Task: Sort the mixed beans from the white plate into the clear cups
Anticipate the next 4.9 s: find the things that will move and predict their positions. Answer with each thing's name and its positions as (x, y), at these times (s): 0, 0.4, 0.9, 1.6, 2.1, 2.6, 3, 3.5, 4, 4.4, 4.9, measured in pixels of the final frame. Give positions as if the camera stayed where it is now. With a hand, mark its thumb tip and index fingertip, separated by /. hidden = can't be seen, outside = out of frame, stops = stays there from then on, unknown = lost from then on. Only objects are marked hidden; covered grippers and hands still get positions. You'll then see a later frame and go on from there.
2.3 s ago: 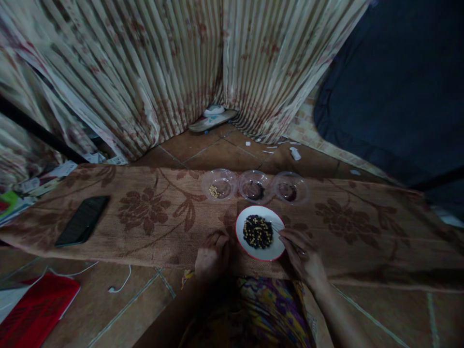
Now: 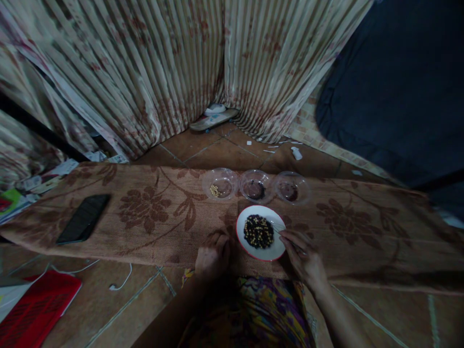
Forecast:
metal tweezers: (288, 240) (288, 240) (289, 240) (299, 208) (302, 231) (294, 239) stops
right hand: (283, 240)/(277, 235) (283, 240)/(278, 235) (283, 240)/(278, 235) (286, 206)/(282, 205) (296, 231)/(292, 229) (286, 237)/(282, 235) stops

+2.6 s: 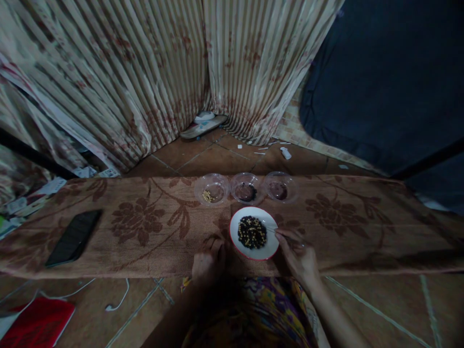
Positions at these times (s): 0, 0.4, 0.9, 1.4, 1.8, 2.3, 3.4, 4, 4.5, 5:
metal tweezers: (285, 236) (283, 235) (283, 236) (283, 236) (283, 237) (283, 238) (287, 226) (280, 233) stops
right hand: (278, 235)/(274, 234) (277, 235)/(273, 233) (277, 236)/(272, 234) (276, 236)/(272, 234) (276, 236)/(273, 234) (276, 237)/(272, 236) (281, 225)/(278, 223) (273, 232)/(270, 231) (275, 234)/(272, 232) (275, 236)/(271, 233)

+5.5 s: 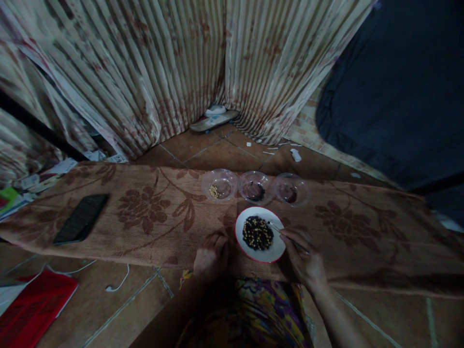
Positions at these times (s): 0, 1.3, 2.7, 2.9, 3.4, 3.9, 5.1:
metal tweezers: (289, 238) (296, 249) (302, 240) (301, 220) (303, 219) (292, 244) (293, 241)
right hand: (284, 238)/(279, 235) (288, 248)/(284, 245) (295, 240)/(291, 236) (295, 216)/(291, 215) (292, 218)/(289, 216) (283, 240)/(279, 239) (287, 240)/(283, 238)

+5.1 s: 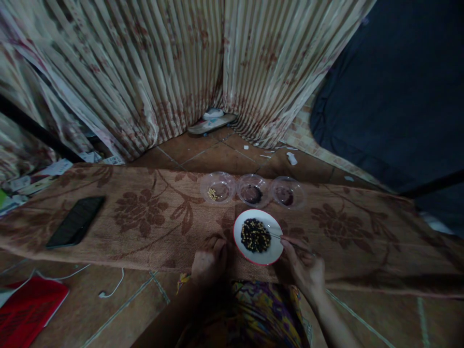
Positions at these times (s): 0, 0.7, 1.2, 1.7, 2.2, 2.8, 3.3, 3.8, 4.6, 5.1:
metal tweezers: (290, 243) (268, 201) (300, 246) (293, 247) (292, 248) (292, 247) (289, 246) (295, 247) (303, 248) (292, 249)
right hand: (284, 242)/(280, 240) (258, 200)/(255, 197) (293, 244)/(289, 241) (286, 247)/(283, 245) (286, 248)/(281, 245) stops

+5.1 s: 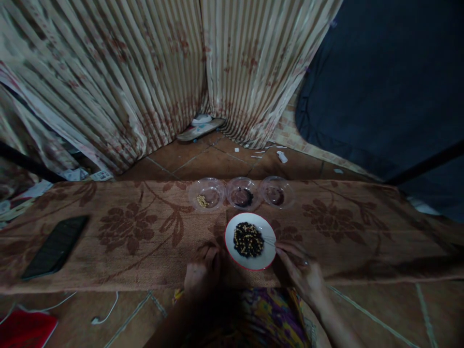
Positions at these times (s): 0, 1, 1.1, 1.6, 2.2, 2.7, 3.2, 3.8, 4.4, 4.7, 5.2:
metal tweezers: (285, 251) (284, 252) (284, 252) (314, 220) (311, 237) (290, 251) (287, 250) (287, 250) (288, 247) stops
right hand: (279, 251)/(274, 248) (279, 252)/(273, 249) (279, 252)/(274, 249) (300, 215)/(295, 214) (296, 233)/(294, 232) (283, 251)/(278, 247) (281, 251)/(275, 247) (281, 252)/(276, 248) (283, 248)/(280, 246) (281, 247)/(278, 244) (278, 246)/(276, 243)

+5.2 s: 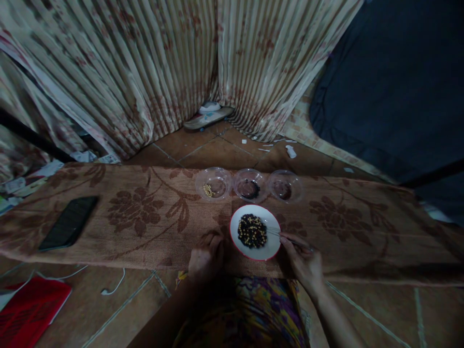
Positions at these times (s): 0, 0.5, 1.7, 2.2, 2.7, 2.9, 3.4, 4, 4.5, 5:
metal tweezers: (289, 240) (289, 239) (302, 226) (288, 240) (286, 240) (287, 240) (289, 237) (290, 206) (286, 234) (286, 237)
right hand: (282, 239)/(279, 236) (282, 239)/(279, 236) (290, 221)/(286, 219) (283, 238)/(276, 236) (279, 238)/(273, 236) (280, 238)/(274, 236) (283, 237)/(278, 234) (281, 203)/(276, 202) (280, 233)/(275, 232) (280, 235)/(275, 233)

